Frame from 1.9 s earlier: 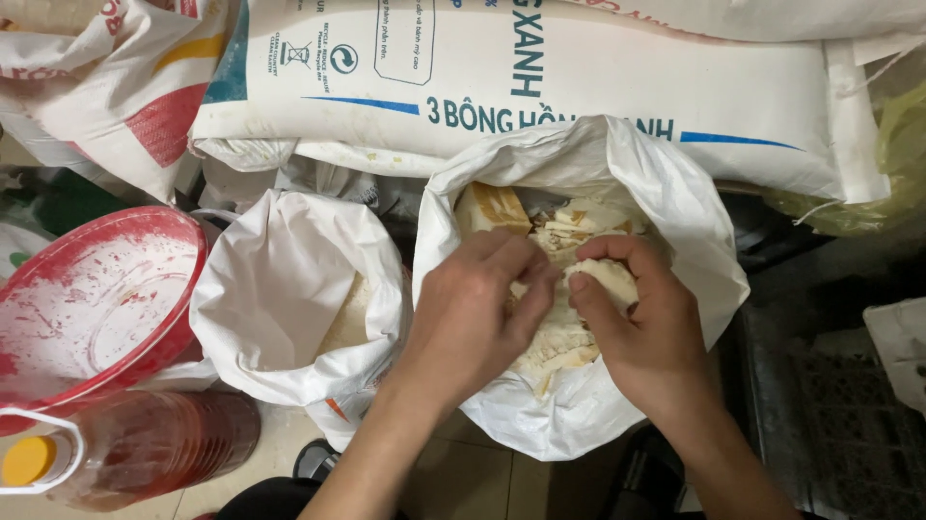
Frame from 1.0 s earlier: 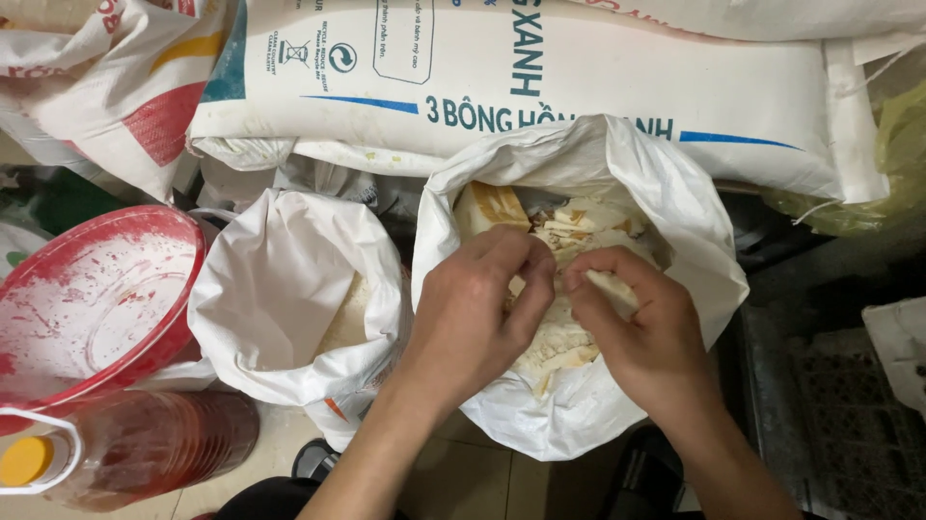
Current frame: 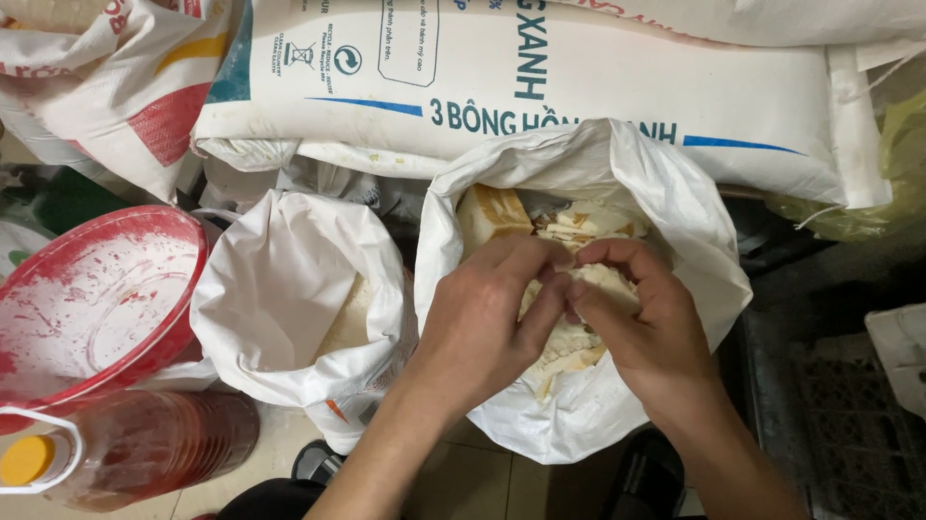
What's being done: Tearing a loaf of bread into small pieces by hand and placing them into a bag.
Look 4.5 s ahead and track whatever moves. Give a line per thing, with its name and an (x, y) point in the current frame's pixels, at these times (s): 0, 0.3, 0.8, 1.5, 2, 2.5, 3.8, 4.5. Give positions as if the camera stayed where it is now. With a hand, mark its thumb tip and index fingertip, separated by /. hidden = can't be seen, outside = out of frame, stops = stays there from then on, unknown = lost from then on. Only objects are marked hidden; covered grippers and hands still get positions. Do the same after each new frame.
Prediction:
white crustless bread chunk: (603, 286) (610, 282) (606, 279) (614, 267) (594, 288) (589, 299) (596, 275) (607, 297)
left hand: (561, 281)/(561, 267) (538, 260)/(541, 272) (553, 268)/(550, 276) (548, 245)/(551, 255) (559, 268)/(558, 278) (559, 291)/(557, 275) (565, 264)/(564, 254) (544, 292)/(543, 269)
right hand: (576, 289)/(578, 262) (583, 290)/(583, 262) (578, 281)/(581, 252) (597, 254)/(589, 246) (592, 276)/(592, 258) (585, 297)/(576, 266) (582, 280)/(580, 257) (592, 299)/(593, 258)

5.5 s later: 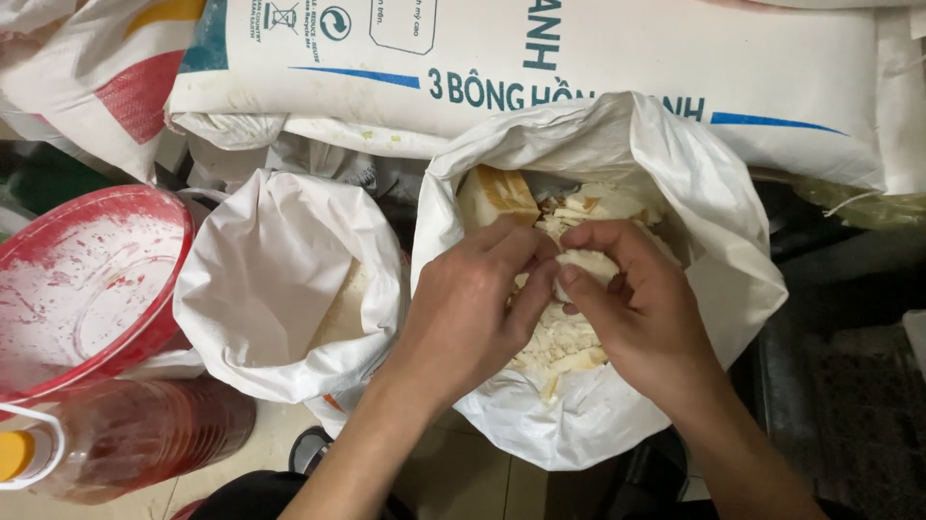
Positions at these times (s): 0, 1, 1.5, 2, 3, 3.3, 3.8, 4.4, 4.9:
white crustless bread chunk: (584, 270) (599, 287) (612, 282) (592, 289) (601, 279) (593, 270) (600, 269) (597, 295) (581, 283)
left hand: (551, 268)/(546, 273) (569, 275)/(557, 288) (544, 264)/(526, 282) (560, 284)/(554, 288) (535, 255)/(538, 274) (570, 265)/(567, 252) (547, 241)/(540, 261) (561, 278)/(554, 289) (559, 286)/(557, 272)
right hand: (565, 272)/(563, 245) (587, 282)/(580, 272) (600, 277)/(591, 265) (578, 290)/(575, 275) (592, 280)/(583, 268) (586, 274)/(570, 229) (590, 271)/(580, 265) (587, 292)/(580, 285) (568, 290)/(568, 255)

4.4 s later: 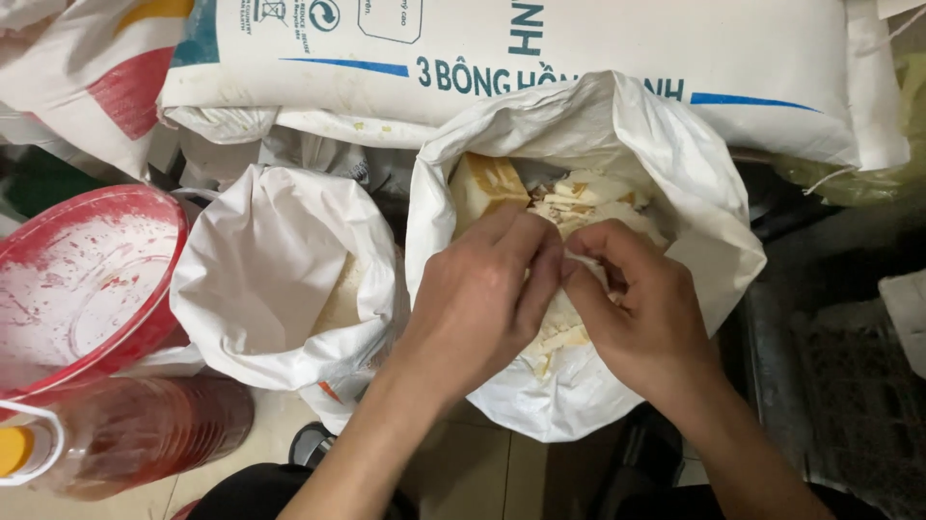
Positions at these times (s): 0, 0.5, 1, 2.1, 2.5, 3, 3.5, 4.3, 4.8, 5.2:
white crustless bread chunk: (586, 269) (570, 258) (584, 257) (596, 248) (607, 249) (588, 269) (590, 262) (575, 262) stops
left hand: (551, 251)/(544, 262) (549, 259)/(546, 247) (532, 231)/(521, 242) (558, 243)/(557, 251) (542, 230)/(536, 246) (566, 262)/(565, 253) (525, 235)/(513, 256) (548, 260)/(536, 274) (546, 256)/(544, 245) (542, 249)/(539, 266)
right hand: (577, 269)/(570, 262) (559, 267)/(557, 234) (569, 256)/(565, 247) (582, 253)/(574, 235) (589, 251)/(585, 238) (577, 278)/(568, 257) (563, 263)/(561, 257) (565, 265)/(555, 257) (558, 263)/(562, 247) (561, 267)/(557, 266)

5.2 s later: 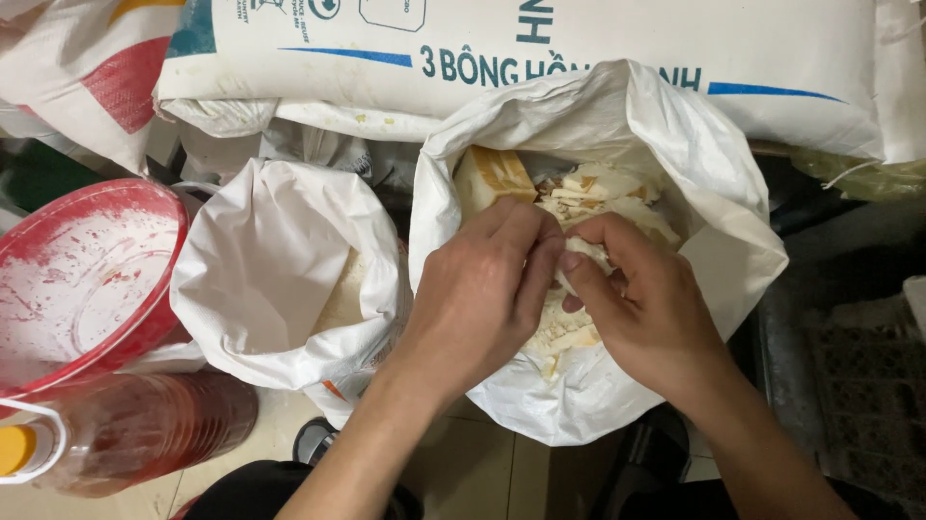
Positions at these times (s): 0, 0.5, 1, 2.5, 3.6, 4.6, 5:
left hand: (551, 240)/(547, 258) (546, 229)/(532, 241) (556, 240)/(546, 249) (550, 231)/(540, 246) (532, 231)/(535, 248) (551, 226)/(533, 243) (566, 247)/(564, 247)
right hand: (569, 259)/(566, 258) (572, 257)/(573, 239) (573, 249)/(564, 246) (578, 252)/(572, 254) (585, 253)/(580, 245) (586, 253)/(574, 244) (583, 262)/(576, 226)

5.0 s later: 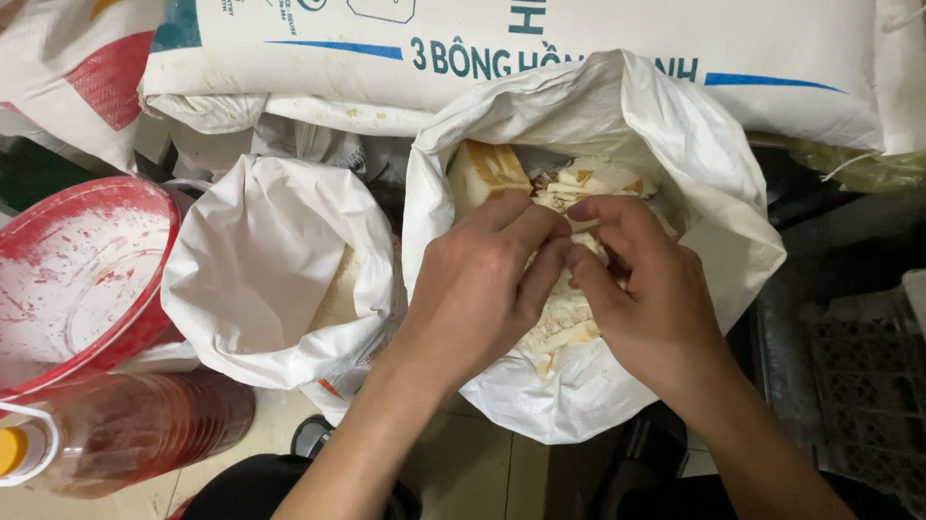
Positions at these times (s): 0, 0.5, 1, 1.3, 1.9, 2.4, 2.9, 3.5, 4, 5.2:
left hand: (562, 242)/(560, 242) (533, 227)/(530, 244) (559, 241)/(563, 234) (550, 246)/(543, 256) (568, 241)/(556, 251) (567, 234)/(560, 228) (557, 232)/(539, 249) (565, 243)/(550, 254) (566, 229)/(541, 242) (564, 247)/(544, 254)
right hand: (580, 257)/(573, 221) (582, 247)/(575, 239) (573, 254)/(569, 236) (578, 261)/(565, 244) (586, 234)/(578, 234) (587, 236)/(578, 216) (584, 241)/(576, 237) (577, 250)/(567, 234) (586, 241)/(572, 215) (580, 256)/(569, 246)

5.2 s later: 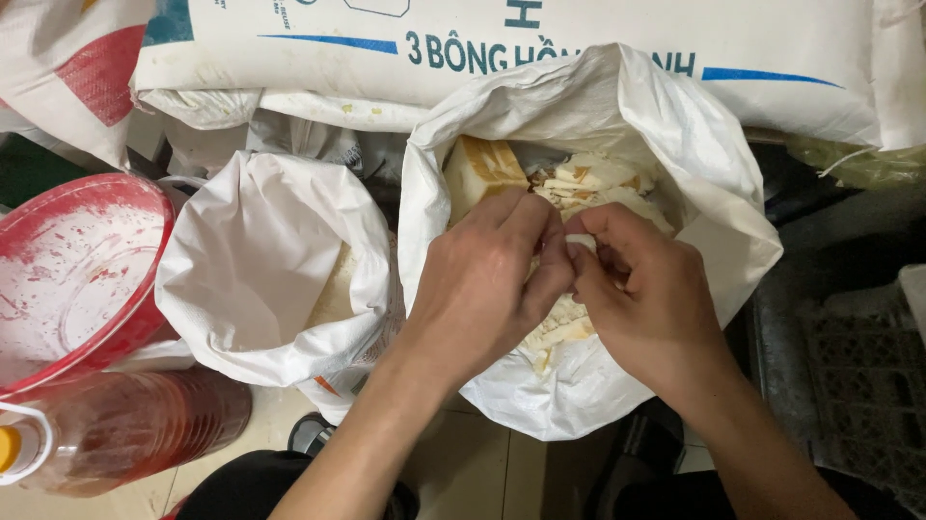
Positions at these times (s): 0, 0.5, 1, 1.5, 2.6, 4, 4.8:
left hand: (561, 245)/(541, 252) (559, 237)/(545, 235) (554, 238)/(542, 248) (566, 237)/(561, 229) (565, 246)/(545, 252) (568, 231)/(566, 209) (565, 226)/(550, 232)
right hand: (577, 255)/(566, 244) (580, 244)/(570, 201) (581, 246)/(574, 240) (574, 244)/(574, 211) (581, 248)/(573, 238) (584, 242)/(575, 215) (581, 249)/(578, 223)

